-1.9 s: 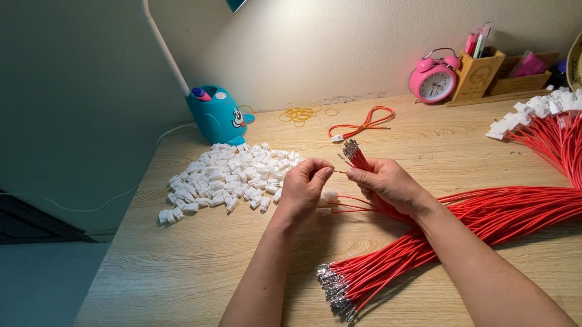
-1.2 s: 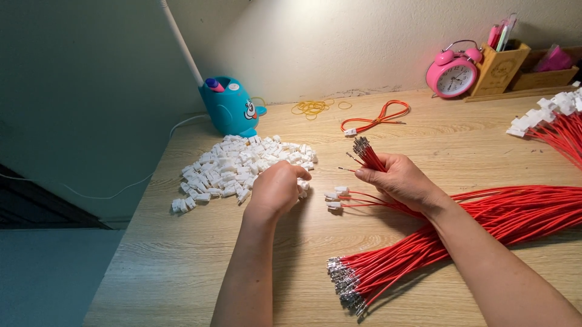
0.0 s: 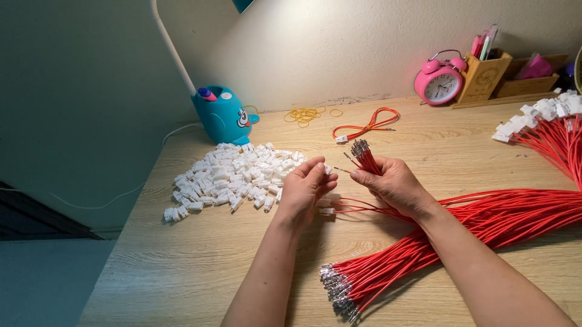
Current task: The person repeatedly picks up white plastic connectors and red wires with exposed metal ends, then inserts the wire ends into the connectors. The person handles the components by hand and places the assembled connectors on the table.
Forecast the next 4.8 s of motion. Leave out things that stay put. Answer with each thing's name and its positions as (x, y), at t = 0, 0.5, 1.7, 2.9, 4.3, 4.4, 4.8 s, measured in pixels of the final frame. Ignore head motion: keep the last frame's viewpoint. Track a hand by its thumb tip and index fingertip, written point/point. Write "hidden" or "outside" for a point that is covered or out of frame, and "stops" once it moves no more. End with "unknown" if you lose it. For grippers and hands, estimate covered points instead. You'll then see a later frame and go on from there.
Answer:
white plastic connector: (327, 170) (329, 167) (338, 178) (334, 190) (335, 185) (335, 185) (334, 191)
left hand: (323, 166)/(324, 162) (323, 163)/(327, 158) (337, 178)/(340, 170) (300, 195)/(303, 191) (327, 177)/(329, 170) stops

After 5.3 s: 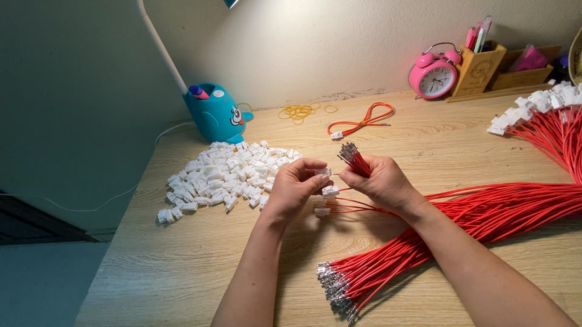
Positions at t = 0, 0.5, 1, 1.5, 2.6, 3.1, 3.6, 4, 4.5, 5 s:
white plastic connector: hidden hidden hidden hidden hidden hidden hidden hidden (308, 162) (323, 164)
left hand: (329, 177)/(327, 165) (328, 174)/(331, 161) (326, 175)/(331, 164) (328, 177)/(331, 165) (335, 164)/(333, 158) (327, 167)/(331, 173) (283, 171)/(281, 165) (289, 183)/(286, 182) (306, 154)/(304, 152) (318, 161)/(315, 157)
right hand: (343, 177)/(345, 178) (343, 179)/(347, 179) (342, 182)/(345, 181) (343, 181)/(345, 179) (331, 182)/(342, 186) (341, 174)/(347, 174) (344, 178)/(350, 180) (343, 177)/(348, 179) (342, 173)/(352, 179) (341, 171)/(351, 178)

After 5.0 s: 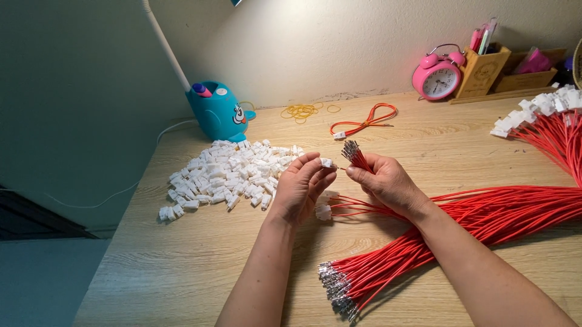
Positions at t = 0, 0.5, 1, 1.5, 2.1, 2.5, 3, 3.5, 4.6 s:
white plastic connector: (326, 163) (329, 165) (334, 166) (336, 166) (336, 168) (336, 167) (330, 180) hidden hidden
left hand: (320, 160)/(318, 156) (324, 163)/(322, 155) (331, 164)/(329, 156) (332, 163)/(330, 156) (333, 165)/(330, 157) (333, 165)/(331, 157) (330, 179)/(330, 171) (336, 163)/(334, 160) (338, 179)/(339, 176)
right hand: (344, 170)/(354, 177) (347, 169)/(351, 172) (345, 171)/(349, 173) (347, 172)/(351, 174) (347, 170)/(350, 172) (347, 171)/(350, 172) (346, 168)/(354, 176) (337, 181)/(350, 187) (352, 170)/(360, 176)

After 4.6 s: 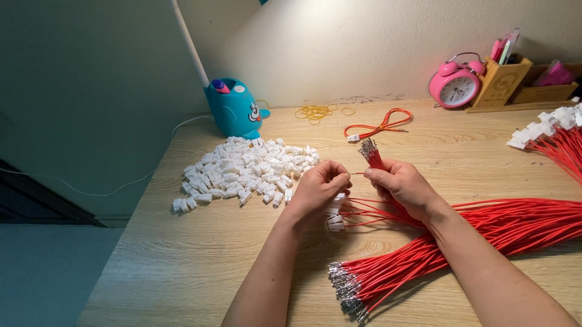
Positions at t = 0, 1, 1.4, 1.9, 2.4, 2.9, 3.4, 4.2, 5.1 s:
small bundle of red wires: (378, 166) (391, 158) (389, 160) (387, 158) (386, 161) (385, 165) (382, 167) stops
white plastic connector: hidden hidden (326, 157) (343, 161) (345, 165) (345, 168) (346, 169) (350, 168) (343, 183)
left hand: (352, 180)/(353, 178) (299, 201)/(283, 192) (331, 162)/(327, 162) (339, 162)/(345, 159) (336, 162)/(346, 159) (336, 163)/(347, 160) (340, 162)/(347, 162) (345, 160)/(350, 162) (347, 162)/(352, 161)
right hand: (366, 172)/(374, 179) (377, 156)/(383, 163) (374, 159)/(381, 169) (369, 162)/(377, 167) (366, 172)/(373, 174) (368, 175)/(373, 175) (365, 174)/(369, 174) (363, 174)/(368, 175) (358, 172)/(368, 178)

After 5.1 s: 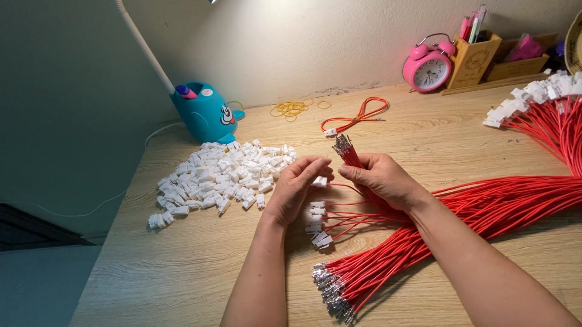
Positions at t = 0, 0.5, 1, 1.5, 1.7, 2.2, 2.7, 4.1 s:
left hand: (322, 160)/(328, 158) (333, 160)/(332, 159) (330, 168)/(329, 164) (288, 179)/(288, 169) (288, 179)/(287, 168) (287, 179)/(284, 171) (291, 180)/(290, 177) (321, 173)/(326, 163)
right hand: (334, 169)/(345, 175) (329, 181)/(339, 185) (342, 168)/(350, 175) (339, 176)/(346, 176) (340, 178)/(345, 176) (339, 177)/(344, 175) (339, 178)/(344, 176) (340, 172)/(343, 169)

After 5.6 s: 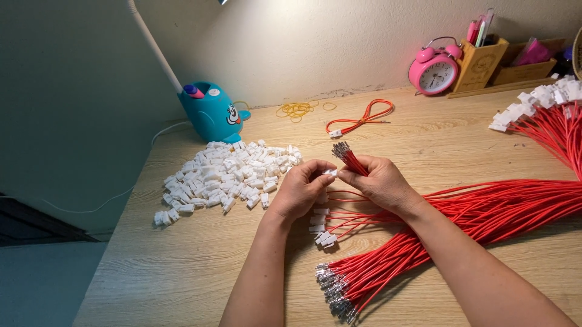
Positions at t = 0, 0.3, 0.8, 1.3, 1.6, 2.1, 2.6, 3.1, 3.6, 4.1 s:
white plastic connector: (330, 174) (318, 199) hidden hidden hidden hidden hidden hidden hidden hidden
left hand: (335, 182)/(338, 171) (327, 185)/(329, 176) (336, 162)/(334, 148) (334, 158)/(336, 153) (331, 159)/(332, 154) (328, 161)/(324, 151) (266, 163)/(266, 153) (291, 172)/(287, 172) (301, 172)/(300, 161) (325, 171)/(327, 154)
right hand: (339, 172)/(341, 173) (344, 169)/(352, 174) (330, 179)/(343, 183) (331, 170)/(333, 167) (338, 172)/(332, 161) (343, 168)/(340, 167) (342, 169)/(349, 173) (343, 170)/(349, 174) (341, 166)/(352, 175) (342, 165)/(354, 173)

